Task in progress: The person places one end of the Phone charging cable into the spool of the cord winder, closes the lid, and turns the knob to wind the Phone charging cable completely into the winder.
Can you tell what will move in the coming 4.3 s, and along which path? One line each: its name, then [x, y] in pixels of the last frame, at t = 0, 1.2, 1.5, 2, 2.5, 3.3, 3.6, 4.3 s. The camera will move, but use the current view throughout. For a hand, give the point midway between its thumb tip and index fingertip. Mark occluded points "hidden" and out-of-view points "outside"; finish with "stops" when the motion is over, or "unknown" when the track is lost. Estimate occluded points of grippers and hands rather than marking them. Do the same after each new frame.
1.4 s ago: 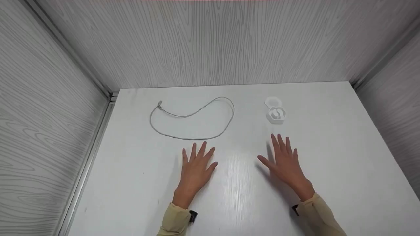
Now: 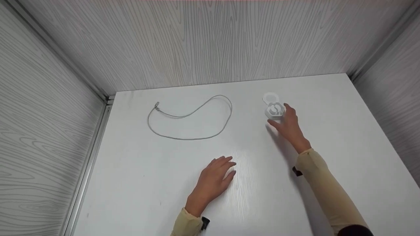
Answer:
white hexagonal cord winder with hinged lid: [275, 110] [272, 110] [272, 110] [270, 112] [265, 121] [259, 132] [257, 137] [252, 145]
left hand: [232, 165] [247, 151] [250, 149] [247, 140] [244, 134] [251, 134] [251, 136] [248, 142]
right hand: [275, 109] [271, 106] [270, 106] [268, 109] [264, 118] [256, 130] [253, 135] [247, 142]

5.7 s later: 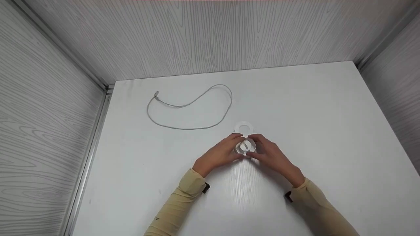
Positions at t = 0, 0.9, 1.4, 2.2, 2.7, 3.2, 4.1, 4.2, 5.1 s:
white hexagonal cord winder with hinged lid: [245, 144] [245, 146] [245, 146] [245, 146] [245, 147] [245, 147] [240, 151] stops
left hand: [241, 144] [237, 143] [240, 142] [241, 145] [241, 145] [239, 144] [209, 128] [206, 127] [188, 114]
right hand: [245, 143] [247, 143] [246, 144] [244, 144] [244, 144] [243, 144] [245, 133] [244, 131] [227, 126]

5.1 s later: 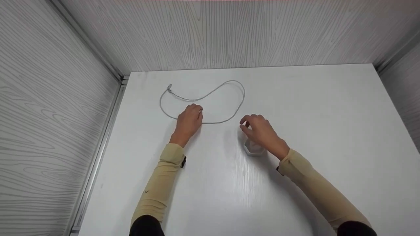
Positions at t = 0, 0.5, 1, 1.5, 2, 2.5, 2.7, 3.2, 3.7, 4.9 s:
gray phone charging cable: [234, 116] [234, 116] [234, 116] [238, 108] [238, 107] [252, 113] [258, 115] [265, 116] [273, 119] [248, 128]
left hand: [199, 108] [189, 99] [186, 97] [186, 99] [190, 100] [198, 102] [201, 102] [209, 101] [216, 103] [224, 117]
right hand: [238, 122] [226, 123] [219, 120] [214, 115] [213, 112] [215, 108] [214, 107] [218, 105] [222, 107] [235, 117]

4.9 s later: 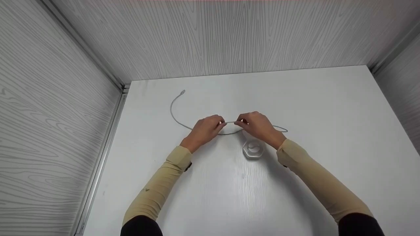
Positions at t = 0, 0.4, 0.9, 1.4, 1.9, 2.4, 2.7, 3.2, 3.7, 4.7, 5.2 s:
gray phone charging cable: [241, 130] [238, 132] [237, 131] [239, 131] [240, 130] [243, 130] [244, 130] [246, 129] [249, 130] [253, 127] [254, 126]
left hand: [222, 121] [223, 126] [227, 131] [222, 133] [227, 132] [228, 134] [223, 136] [232, 138] [230, 142] stops
right hand: [233, 121] [238, 126] [241, 132] [243, 132] [240, 134] [243, 136] [249, 137] [248, 139] [253, 141] [259, 145] [258, 145]

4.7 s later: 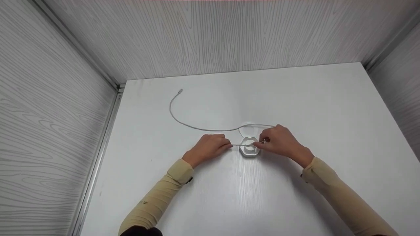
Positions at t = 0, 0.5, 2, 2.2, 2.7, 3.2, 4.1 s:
left hand: [227, 144] [229, 142] [228, 144] [228, 144] [230, 142] [247, 142] [249, 143]

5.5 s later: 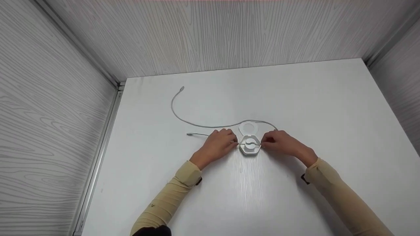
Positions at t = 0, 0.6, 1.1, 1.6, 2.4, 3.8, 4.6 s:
left hand: [234, 140] [233, 143] [233, 143] [231, 143] [216, 143] [191, 142] [202, 139]
right hand: [259, 142] [259, 142] [246, 142] [244, 143] [246, 144] [249, 143] [250, 142]

